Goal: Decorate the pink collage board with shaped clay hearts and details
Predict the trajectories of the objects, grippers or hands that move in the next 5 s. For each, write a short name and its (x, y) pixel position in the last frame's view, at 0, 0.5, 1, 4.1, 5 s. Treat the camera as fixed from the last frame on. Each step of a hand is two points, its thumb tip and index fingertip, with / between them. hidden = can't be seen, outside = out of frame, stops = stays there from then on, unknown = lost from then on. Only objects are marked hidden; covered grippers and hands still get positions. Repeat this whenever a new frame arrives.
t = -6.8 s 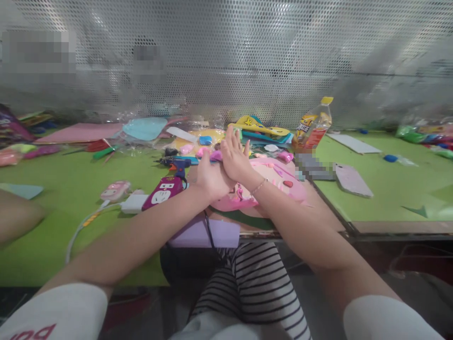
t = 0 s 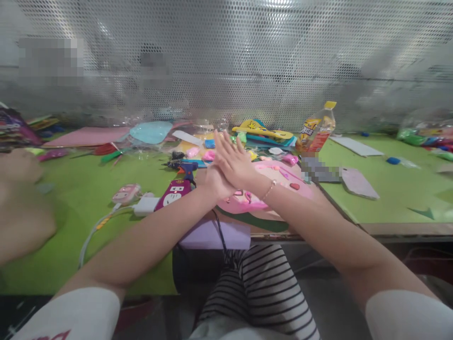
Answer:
right hand: (215, 154)/(212, 135) (212, 158)/(203, 138) (218, 154)/(213, 135) (222, 154)/(217, 136) (234, 171)/(228, 170)

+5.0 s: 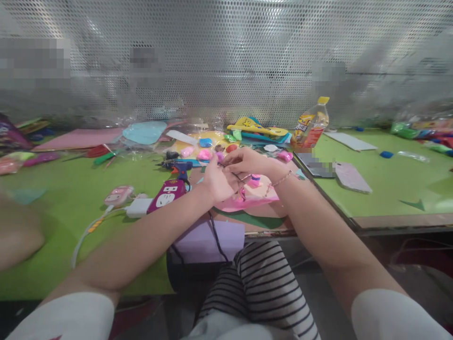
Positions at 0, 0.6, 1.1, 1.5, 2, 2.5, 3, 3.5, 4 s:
thin dark brown clay strip: (236, 176) (239, 148) (221, 164) (218, 167) (222, 161) stops
left hand: (218, 150)/(241, 156) (214, 139)/(229, 153) unknown
right hand: (227, 171)/(221, 170) (231, 139)/(233, 138) (213, 159)/(215, 159) (210, 161)/(211, 161) (217, 152)/(219, 153) (218, 154)/(220, 155) stops

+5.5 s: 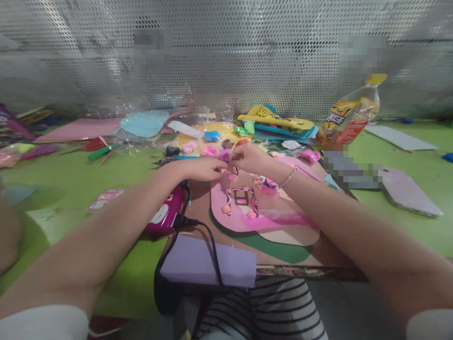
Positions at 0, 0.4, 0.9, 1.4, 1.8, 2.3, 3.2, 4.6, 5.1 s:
right hand: (235, 165)/(232, 167) (237, 167)/(234, 170) (238, 173)/(232, 174) (235, 176)/(231, 177) (235, 176)/(229, 178) (233, 176)/(226, 179) (230, 175)/(224, 177) (227, 172)/(221, 174) (227, 174)/(221, 175)

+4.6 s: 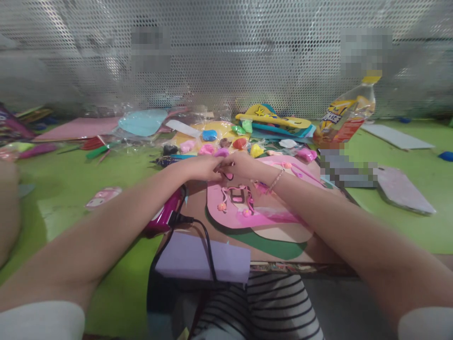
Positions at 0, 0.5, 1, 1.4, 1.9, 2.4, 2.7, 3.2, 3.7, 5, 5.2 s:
left hand: (224, 179)/(224, 172) (224, 179)/(222, 172) (223, 179)/(222, 171) (220, 175)/(217, 169) (223, 176)/(217, 171) (218, 175)/(214, 170) (224, 176)/(215, 173) (221, 177)/(216, 174) (222, 176)/(218, 173) stops
right hand: (224, 171)/(218, 172) (224, 172)/(217, 174) (223, 170)/(220, 173) (222, 170)/(221, 174) (224, 170)/(223, 174) (226, 170)/(224, 172) (226, 171)/(223, 172) (228, 170)/(224, 173) (230, 170)/(226, 172) (233, 169)/(228, 173) (233, 169)/(229, 172)

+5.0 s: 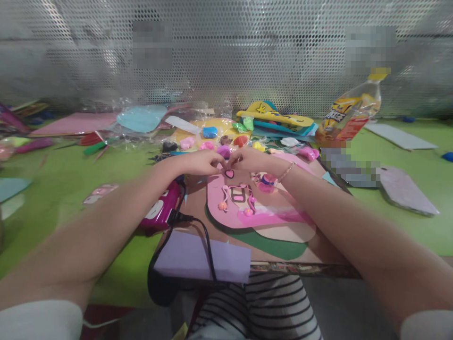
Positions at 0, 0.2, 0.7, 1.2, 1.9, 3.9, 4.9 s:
left hand: (224, 175)/(221, 172) (224, 174)/(220, 172) (224, 175)/(220, 173) (224, 176)/(222, 173) (224, 177)/(221, 174) (223, 183)/(215, 183) (226, 189)/(222, 187)
right hand: (234, 168)/(229, 171) (234, 167)/(229, 170) (233, 169)/(228, 171) (234, 170)/(228, 172) (234, 169)/(230, 172) (247, 167)/(240, 170) (241, 193)/(241, 186)

